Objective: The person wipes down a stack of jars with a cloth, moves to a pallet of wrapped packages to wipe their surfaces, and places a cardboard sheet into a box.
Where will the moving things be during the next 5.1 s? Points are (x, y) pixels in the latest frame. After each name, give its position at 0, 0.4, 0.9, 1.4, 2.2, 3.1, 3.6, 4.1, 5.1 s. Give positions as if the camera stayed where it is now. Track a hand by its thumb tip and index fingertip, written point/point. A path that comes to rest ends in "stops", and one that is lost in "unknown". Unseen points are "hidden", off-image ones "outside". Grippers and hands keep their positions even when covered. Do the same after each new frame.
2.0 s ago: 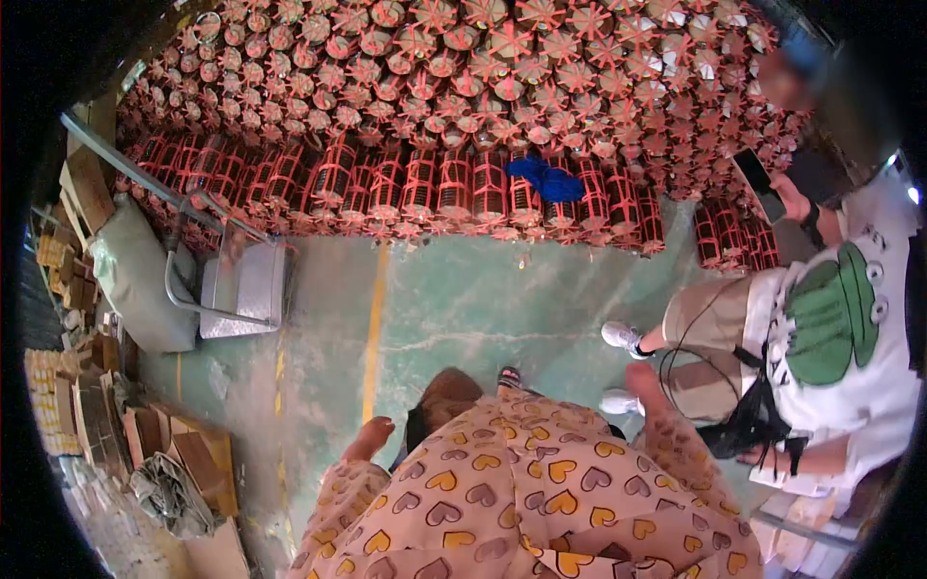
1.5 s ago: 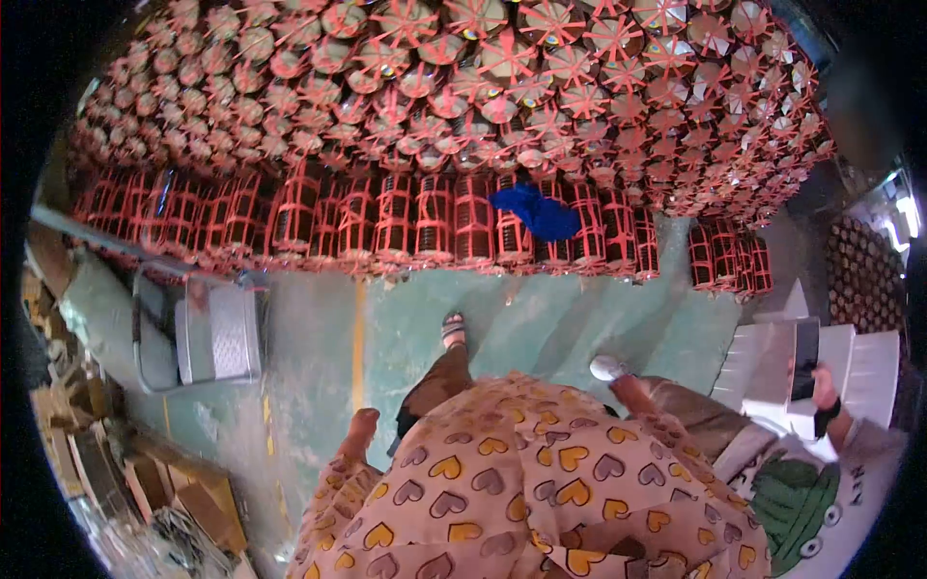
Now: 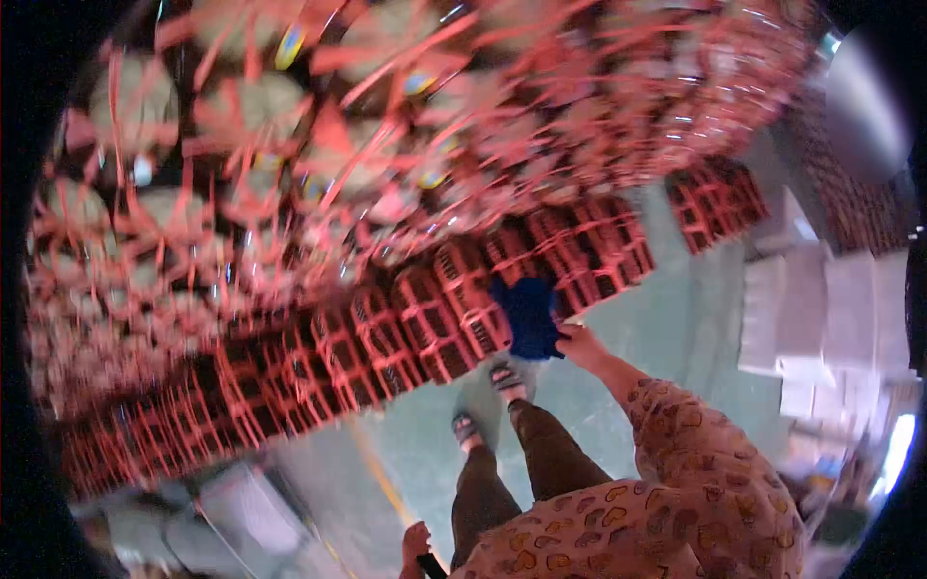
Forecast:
blue cloth: (530, 316) (673, 453) (751, 537) (624, 570) outside outside outside outside hidden
left hand: (433, 538)/(430, 527) (398, 526)/(389, 511) (596, 566)/(609, 506) (658, 569)/(668, 536) outside outside outside outside outside/(187, 578)
right hand: (558, 343)/(557, 336) (722, 467)/(715, 448) (779, 543)/(783, 521) (719, 478)/(722, 447) outside outside outside outside unknown

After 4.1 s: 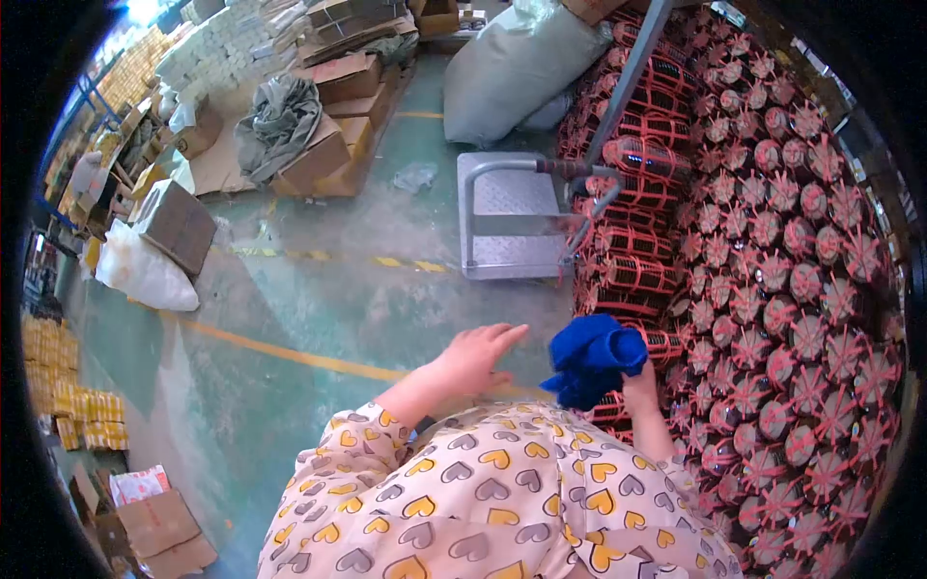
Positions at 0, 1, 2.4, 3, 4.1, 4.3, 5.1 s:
blue cloth: (594, 359) (838, 300) (808, 276) (798, 283) (739, 245) (758, 256) (818, 311)
left hand: (509, 376)/(525, 328) (608, 220)/(613, 210) (652, 210)/(656, 207) (651, 226)/(654, 224) (734, 240)/(736, 245) (759, 234)/(765, 244) (657, 214)/(657, 217)
right hand: (614, 365)/(623, 342) (855, 307)/(863, 304) (818, 287)/(829, 269) (784, 262)/(785, 263) (736, 246)/(763, 248) (762, 257)/(755, 265) (825, 309)/(831, 306)

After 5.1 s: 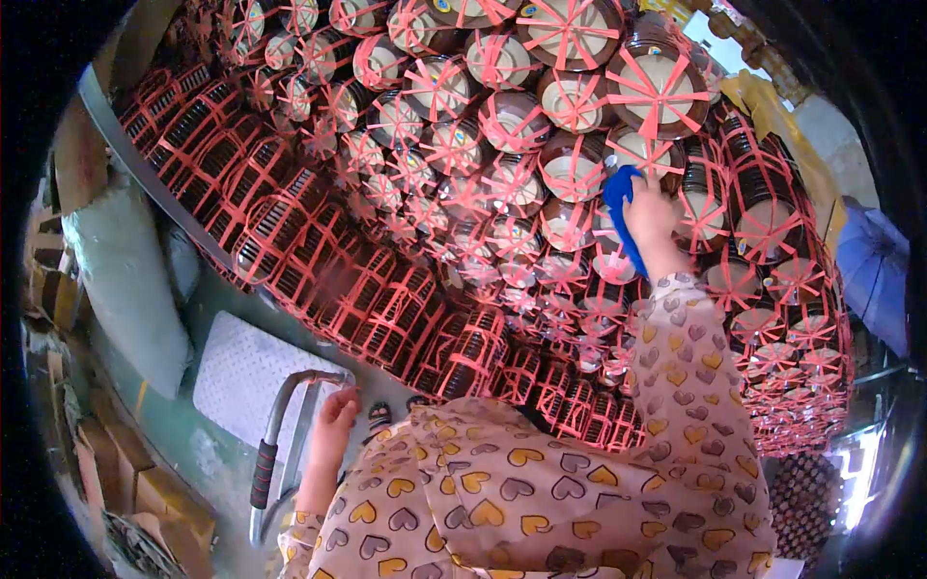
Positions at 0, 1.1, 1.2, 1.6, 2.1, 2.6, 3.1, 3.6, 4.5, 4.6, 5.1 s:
blue cloth: (624, 207) (549, 293) (513, 309) (439, 350) (564, 378) (674, 361) (687, 300) (693, 298) (615, 397) (613, 431) (599, 482)
left hand: (353, 403)/(355, 394) (359, 374)/(359, 360) (368, 356)/(373, 343) (412, 311)/(448, 309) (556, 384)/(564, 345) (593, 401)/(591, 372) (491, 383)/(492, 376) (531, 360)/(531, 357) (629, 312)/(621, 304) (679, 289)/(669, 289) (738, 238)/(727, 246)
right hand: (632, 198)/(637, 181) (560, 266)/(565, 239) (530, 295)/(532, 261) (447, 385)/(464, 326) (548, 410)/(592, 343) (681, 360)/(684, 348) (699, 290)/(711, 280) (699, 301)/(715, 281) (619, 395)/(630, 373) (630, 433)/(630, 422) (609, 484)/(610, 481)

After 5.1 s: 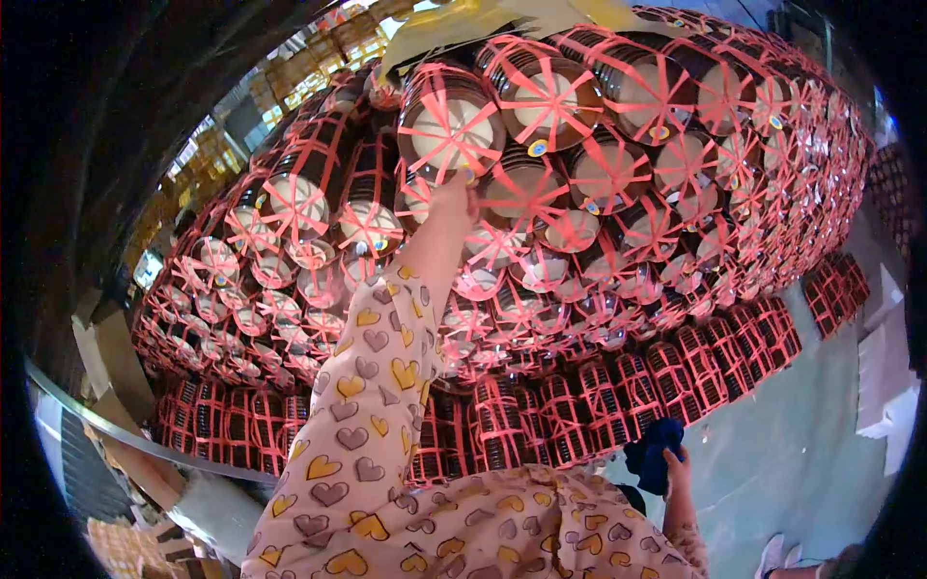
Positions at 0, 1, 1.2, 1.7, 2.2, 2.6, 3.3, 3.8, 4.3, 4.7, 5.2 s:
blue cloth: (655, 453) (596, 188) (526, 164) (521, 182) (458, 210) (404, 111) (449, 100) (454, 147) (568, 334) (628, 177) (675, 265)
left hand: (467, 168)/(472, 183) (439, 176)/(418, 172) (424, 171)/(400, 157) (402, 155)/(397, 133) (403, 157)/(404, 135) (414, 160)/(398, 135) (410, 161)/(395, 135) (411, 157)/(399, 131) (414, 159)/(391, 128) (505, 205)/(523, 165) (622, 123)/(631, 60)
right hand: (664, 449)/(672, 441) (604, 202)/(621, 161) (535, 193)/(528, 151) (521, 171)/(526, 146) (452, 208)/(454, 183) (395, 123)/(384, 103) (424, 76)/(420, 60) (471, 157)/(459, 134) (585, 296)/(591, 281) (619, 173)/(649, 149) (684, 246)/(694, 237)

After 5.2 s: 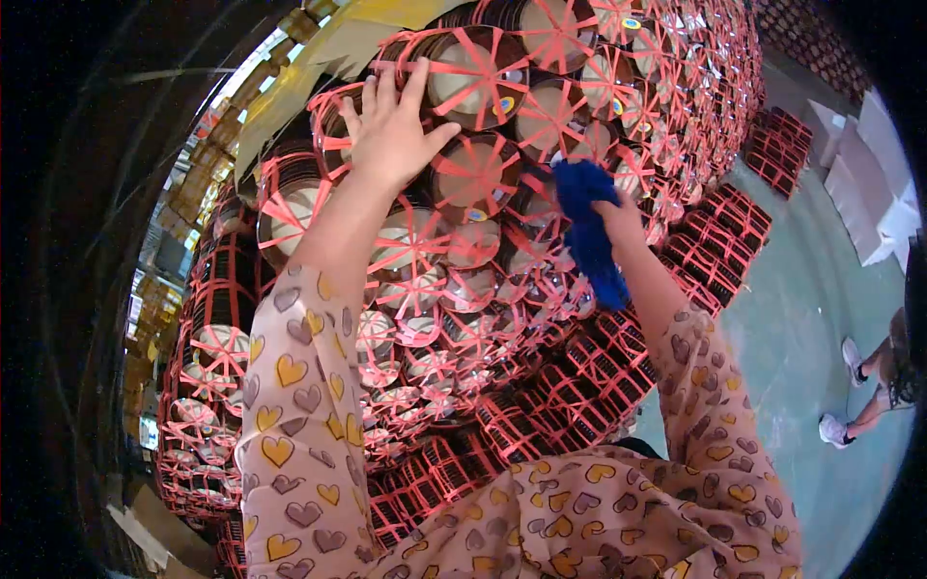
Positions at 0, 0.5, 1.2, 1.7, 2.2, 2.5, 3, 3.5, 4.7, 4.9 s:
blue cloth: (589, 224) (568, 211) (485, 293) (483, 292) (534, 344) (449, 457) (466, 502) (483, 496) (480, 439) (505, 470)
left hand: (448, 125)/(418, 58) (461, 134)/(431, 63) (451, 134)/(426, 65) (447, 136)/(423, 66) (447, 388)/(414, 348) (438, 500)/(470, 486) (450, 507)/(467, 495) (489, 506)/(491, 495) (529, 484)/(540, 474) (528, 492)/(538, 475)
right hand: (589, 202)/(598, 186) (556, 225)/(579, 201) (475, 304)/(484, 279) (483, 318)/(471, 291) (514, 328)/(513, 316) (445, 428)/(438, 445) (437, 479)/(432, 460) (478, 501)/(492, 494) (492, 439)/(479, 436) (513, 471)/(506, 471)

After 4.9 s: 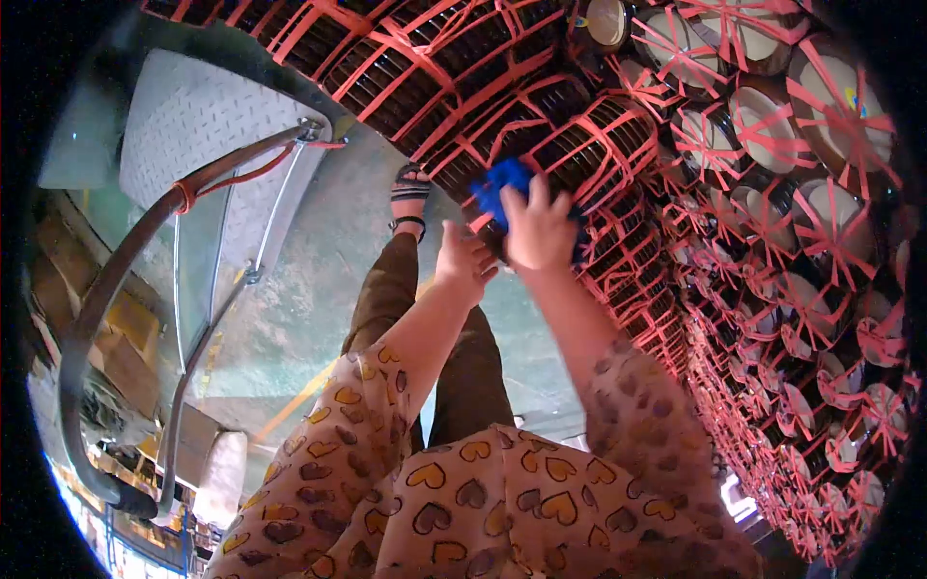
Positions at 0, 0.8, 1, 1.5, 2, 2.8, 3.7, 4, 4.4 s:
blue cloth: (513, 197) (606, 102) (532, 166) (654, 151) (556, 235) (577, 339) (373, 41) (369, 93) (424, 107)
left hand: (446, 223)/(484, 230) (476, 242)/(488, 247) (448, 244)/(481, 247) (477, 237)/(490, 250) (481, 240)/(486, 246) (401, 352)/(384, 334) (355, 101)/(387, 101) (317, 110)/(355, 109) (330, 119)/(357, 117)
right hand: (516, 222)/(511, 198) (607, 120)/(607, 102) (493, 174)/(501, 165) (642, 162)/(666, 137) (539, 263)/(572, 236) (578, 335)/(587, 310) (386, 92)/(366, 52) (397, 100)/(383, 52) (411, 140)/(440, 87)

